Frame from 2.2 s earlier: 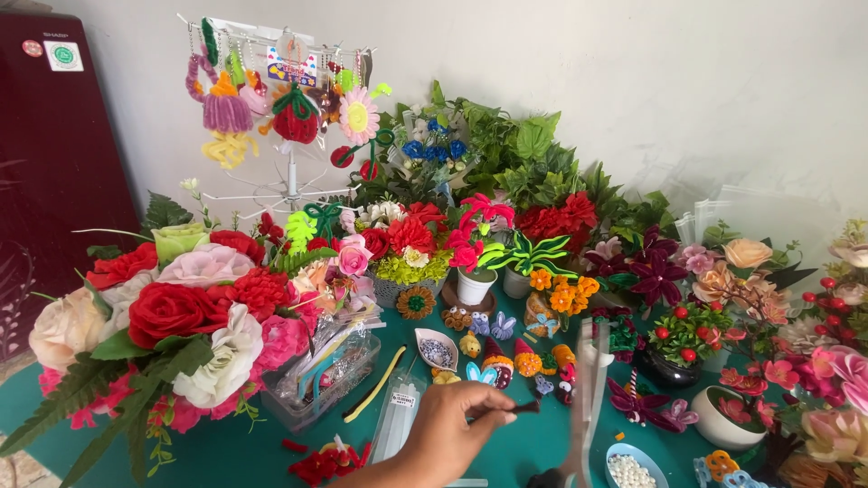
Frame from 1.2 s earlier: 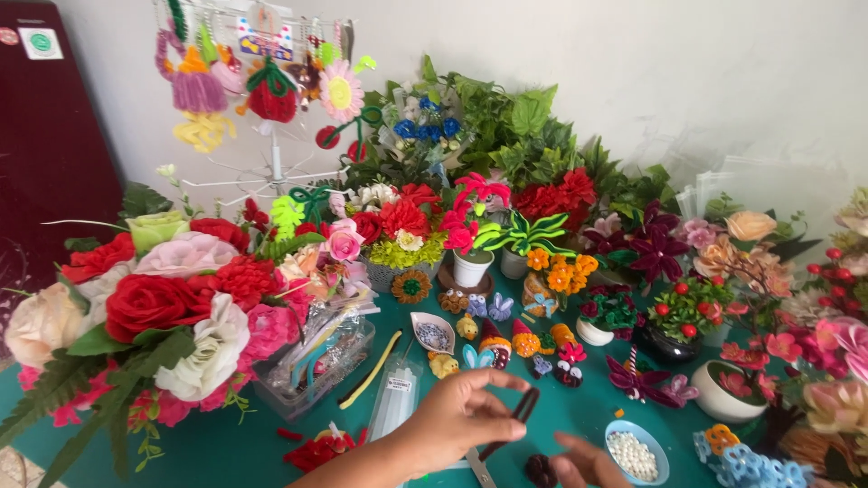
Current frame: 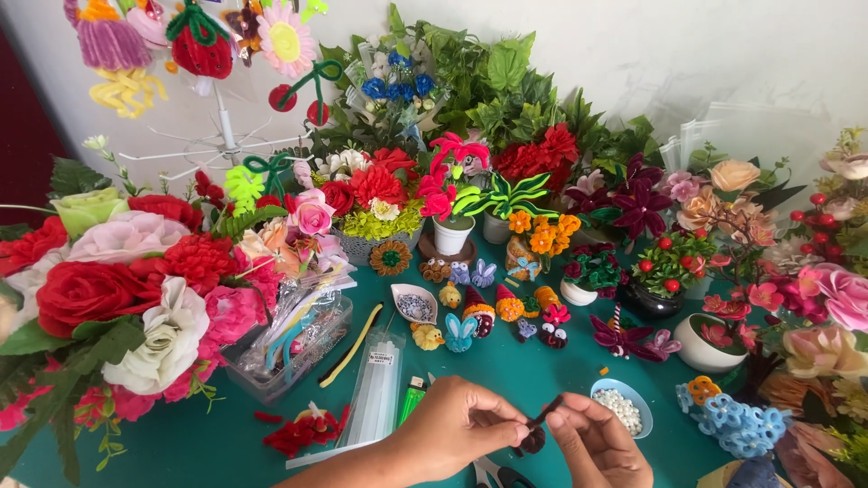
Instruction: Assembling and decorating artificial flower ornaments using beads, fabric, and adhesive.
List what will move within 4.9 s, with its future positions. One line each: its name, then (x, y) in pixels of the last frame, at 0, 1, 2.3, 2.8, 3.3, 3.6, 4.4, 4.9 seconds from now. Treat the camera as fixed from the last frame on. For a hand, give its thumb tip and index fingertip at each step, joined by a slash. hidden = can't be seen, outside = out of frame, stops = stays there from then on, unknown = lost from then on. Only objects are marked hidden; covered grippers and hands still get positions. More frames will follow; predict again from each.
dark brown pipe cleaner piece: (541, 416) (531, 410) (531, 413) (525, 390) (525, 406) (510, 428) (518, 381) (511, 378)
left hand: (526, 430)/(531, 424) (520, 410)/(520, 405) (524, 417)/(528, 409) (528, 399)/(529, 393) (521, 415)/(525, 403) (521, 414)/(523, 418) (524, 400)/(530, 396) (516, 392)/(521, 391)
right hand: (548, 418)/(560, 399) (565, 412)/(539, 413) (534, 421)/(533, 423) (554, 392)/(542, 390) (544, 410)/(533, 397) (516, 453)/(519, 413) (538, 415)/(537, 412) (536, 420)/(544, 400)

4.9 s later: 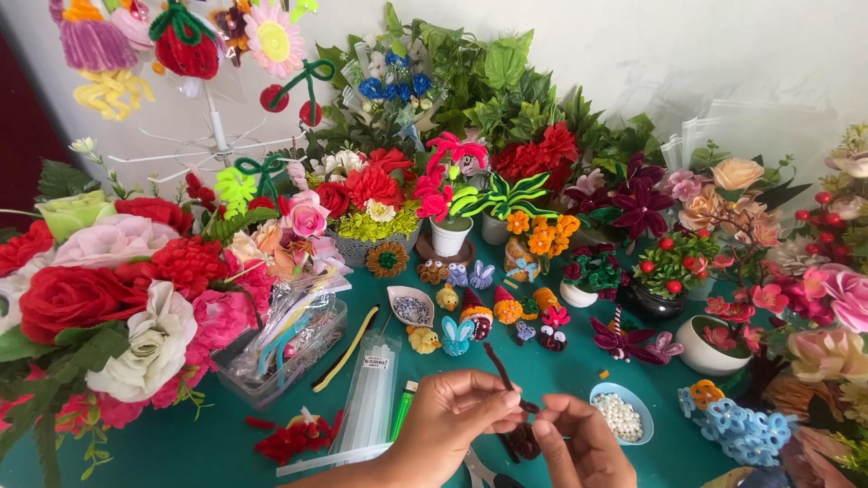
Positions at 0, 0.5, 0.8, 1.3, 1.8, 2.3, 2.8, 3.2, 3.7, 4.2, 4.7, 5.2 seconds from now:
dark brown pipe cleaner piece: (509, 381) (528, 411) (513, 389) (516, 394) (530, 413) (515, 393) (514, 395) (515, 403) (515, 398) (518, 406) (527, 414) (521, 404)
left hand: (513, 396)/(519, 394) (531, 424)/(535, 416) (515, 404)/(517, 400) (517, 405)/(520, 399) (529, 424)/(533, 417) (515, 400)/(517, 401) (514, 400)/(517, 399) (520, 412)/(520, 406) (514, 397)/(519, 404) (519, 408)/(524, 403) (527, 420)/(531, 412) (516, 406)/(522, 402)
right hand: (534, 423)/(543, 402) (537, 421)/(538, 423) (532, 417)/(533, 412) (521, 427)/(530, 406) (532, 435)/(529, 424) (531, 420)/(529, 416) (518, 428)/(530, 406) (530, 423)/(531, 417) (530, 416)/(533, 406) (528, 425)/(529, 422) (529, 436)/(531, 423) (528, 425)/(532, 405)

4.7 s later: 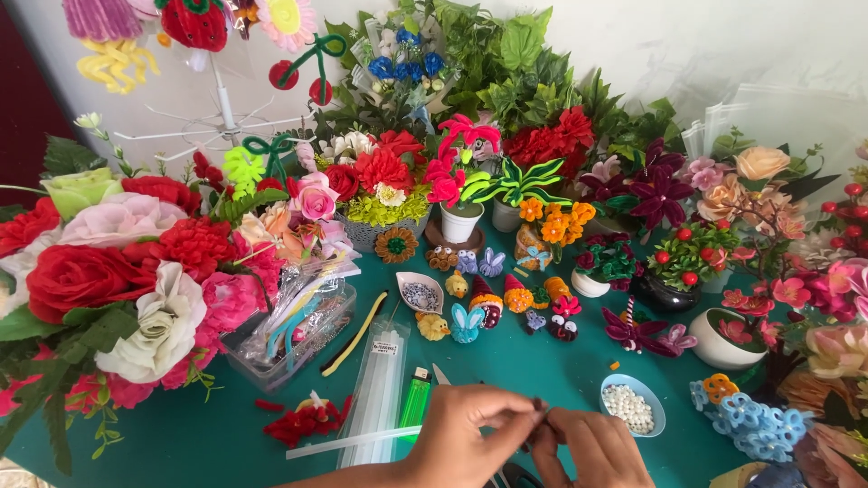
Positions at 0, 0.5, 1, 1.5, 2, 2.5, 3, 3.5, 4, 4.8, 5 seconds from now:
left hand: (541, 415)/(545, 407) (529, 399)/(535, 396) (527, 395)/(532, 393) (535, 405)/(544, 393) (527, 398)/(530, 396) (536, 432)/(548, 415) (536, 418)/(541, 401) (538, 415)/(553, 402) (531, 425)/(537, 420) (536, 416)/(538, 413) (530, 414)/(532, 412)
right hand: (540, 430)/(543, 417) (540, 419)/(544, 399) (533, 423)/(570, 379) (546, 417)/(551, 413) (541, 415)/(547, 404) (537, 438)/(534, 430) (550, 431)/(546, 408) (551, 419)/(566, 400) (554, 448)/(588, 399) (550, 418)/(538, 416) (545, 425)/(536, 410)

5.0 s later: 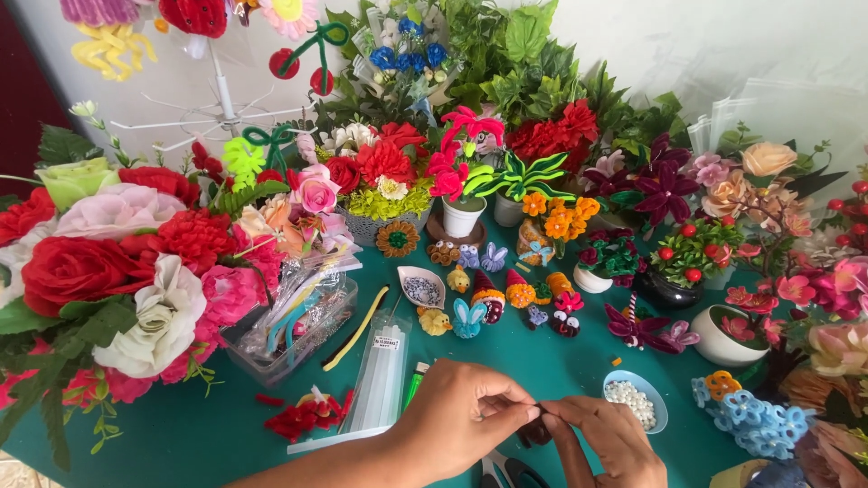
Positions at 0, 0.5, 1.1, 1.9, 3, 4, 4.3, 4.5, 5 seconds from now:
dark brown pipe cleaner piece: (538, 408) (545, 400) (545, 403) (545, 401) (548, 399) (546, 401) (547, 398) (549, 406) (572, 452)
dark brown pipe cleaner piece: (523, 439) (523, 439) (523, 439) (523, 439) (523, 439) (523, 439) (523, 439) (523, 439) (505, 425)
left hand: (535, 409)/(537, 407) (539, 403)/(543, 390) (539, 403)/(540, 393) (541, 405)/(542, 398) (539, 405)/(541, 400) (538, 399)/(543, 397) (533, 392)/(539, 393) (505, 379)/(514, 378) (493, 404)/(487, 413)
right hand: (550, 420)/(540, 405) (562, 409)/(566, 388) (549, 407)/(544, 409) (553, 409)/(549, 408) (553, 407)/(556, 395) (556, 403)/(549, 409) (560, 397)/(552, 407) (564, 406)/(560, 415) (609, 442)/(592, 444)

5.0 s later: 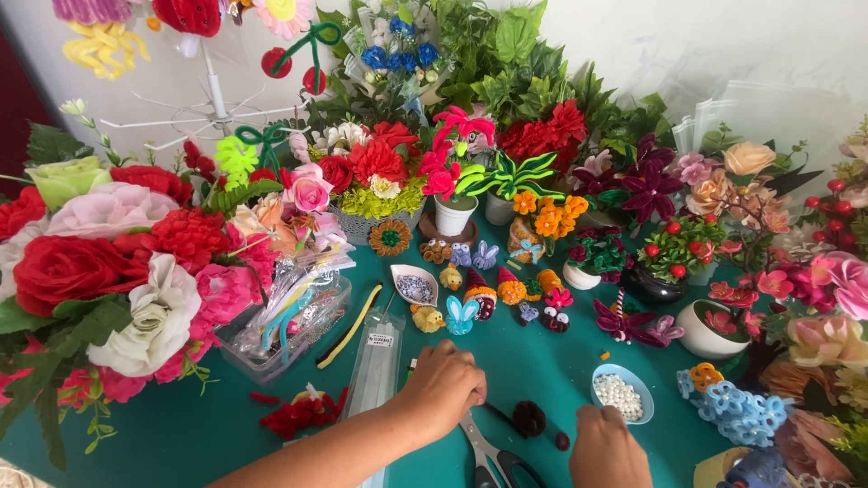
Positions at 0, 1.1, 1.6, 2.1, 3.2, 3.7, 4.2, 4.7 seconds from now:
dark brown pipe cleaner piece: (496, 412) (531, 390) (548, 388) (541, 381) (546, 392) (550, 383) (557, 396) (552, 397)
left hand: (484, 397)/(479, 406) (514, 398)/(516, 391) (528, 403)/(533, 398) (517, 390)/(523, 379) (520, 400)/(524, 389) (527, 394)/(528, 387) (540, 409)/(537, 403) (532, 408)/(529, 399)
right hand: (597, 431)/(581, 434) (543, 407)/(545, 392) (560, 389)/(558, 394) (557, 397)/(562, 373) (547, 403)/(554, 392) (567, 392)/(563, 374) (551, 401)/(545, 397) (542, 407)/(548, 394)

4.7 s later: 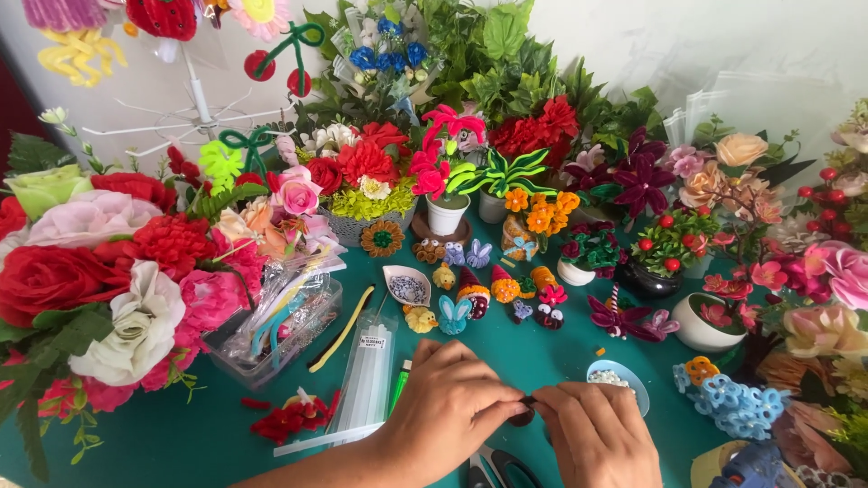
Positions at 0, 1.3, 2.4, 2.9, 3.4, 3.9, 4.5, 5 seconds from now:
left hand: (524, 408)/(521, 399) (528, 406)/(527, 398) (532, 413)/(529, 402) (530, 412)/(526, 408) (528, 408)/(527, 403) (526, 408)/(528, 405) (531, 404)/(530, 404) (530, 416)/(529, 415)
right hand: (534, 407)/(540, 393) (542, 408)/(542, 378) (544, 404)/(541, 402) (538, 417)/(531, 390) (540, 407)/(533, 395) (544, 411)/(539, 401) (542, 406)/(538, 399) (533, 422)/(529, 409)

